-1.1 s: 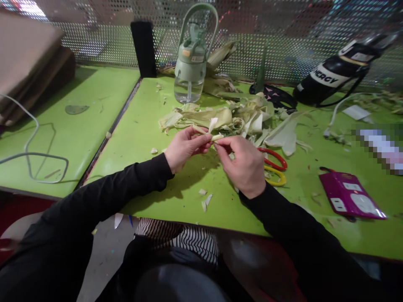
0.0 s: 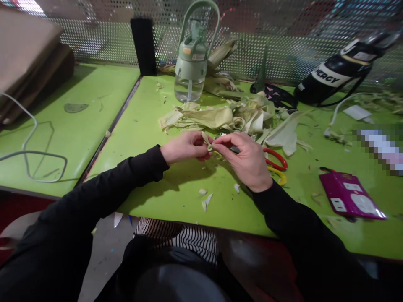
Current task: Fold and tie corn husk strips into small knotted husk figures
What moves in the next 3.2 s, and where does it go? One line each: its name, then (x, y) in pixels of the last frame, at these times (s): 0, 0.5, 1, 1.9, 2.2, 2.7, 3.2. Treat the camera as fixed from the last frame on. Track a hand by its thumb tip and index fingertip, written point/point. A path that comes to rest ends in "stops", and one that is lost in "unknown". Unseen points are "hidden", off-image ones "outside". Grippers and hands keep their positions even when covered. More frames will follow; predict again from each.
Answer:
knotted corn husk figure: (210, 145) (215, 142) (211, 136) (191, 135) (193, 140) (197, 143) (199, 157)
left hand: (209, 152)/(212, 147) (220, 150)/(217, 146) (211, 139)/(214, 132) (192, 136)/(191, 131) (188, 142)/(195, 136) (193, 152)/(198, 142) (195, 155)/(202, 153)
right hand: (211, 145)/(213, 146) (213, 143)/(221, 136) (214, 144)/(219, 133) (230, 139)/(227, 143) (234, 138)/(232, 141) (275, 118)/(273, 120) (258, 127)/(258, 131)

